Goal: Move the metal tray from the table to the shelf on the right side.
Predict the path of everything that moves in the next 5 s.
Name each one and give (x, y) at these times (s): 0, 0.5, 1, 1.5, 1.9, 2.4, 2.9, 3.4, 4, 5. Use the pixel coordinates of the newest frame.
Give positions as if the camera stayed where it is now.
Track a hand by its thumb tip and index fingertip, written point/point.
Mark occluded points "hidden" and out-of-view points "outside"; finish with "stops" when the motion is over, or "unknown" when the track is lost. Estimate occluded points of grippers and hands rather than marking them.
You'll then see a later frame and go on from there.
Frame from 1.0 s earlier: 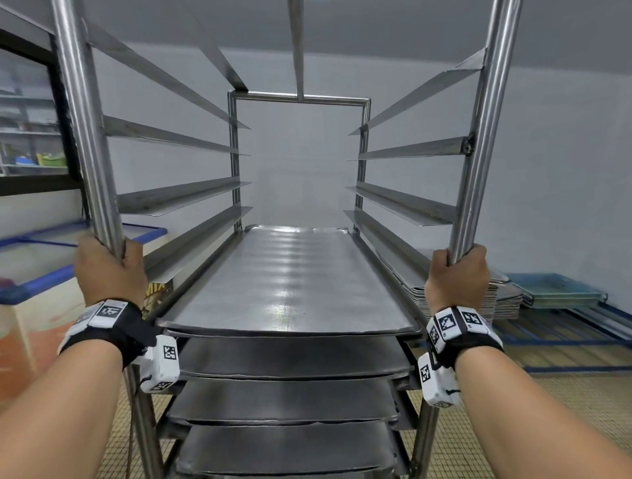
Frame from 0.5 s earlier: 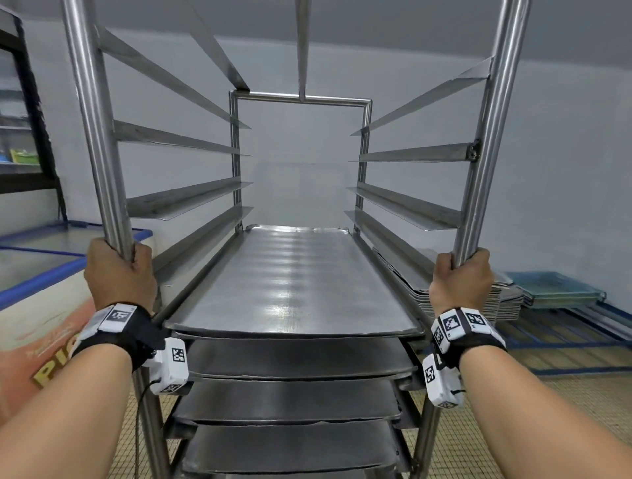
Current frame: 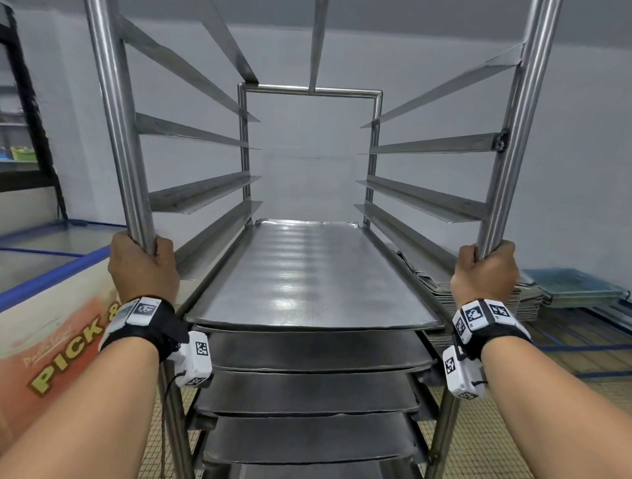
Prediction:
steel rack trolley with metal trays: (312, 271) (318, 245) (319, 227) (316, 213) (317, 206) (320, 200) (320, 196) (317, 192) (316, 189) (317, 186)
left hand: (155, 236)/(142, 243) (196, 218)/(186, 223) (219, 205)/(214, 210) (240, 197)/(231, 201) (249, 193)/(243, 197) (259, 188)/(254, 193) (266, 185)/(260, 189) (269, 183)/(265, 186) (271, 180)/(267, 183) (274, 178)/(270, 180)
right hand: (478, 246)/(487, 252) (443, 226)/(452, 231) (414, 214)/(421, 217) (397, 203)/(403, 206) (390, 199)/(394, 201) (383, 194)/(386, 195) (376, 190)/(379, 191) (368, 186)/(371, 188) (363, 184)/(365, 185) (359, 182)/(361, 183)

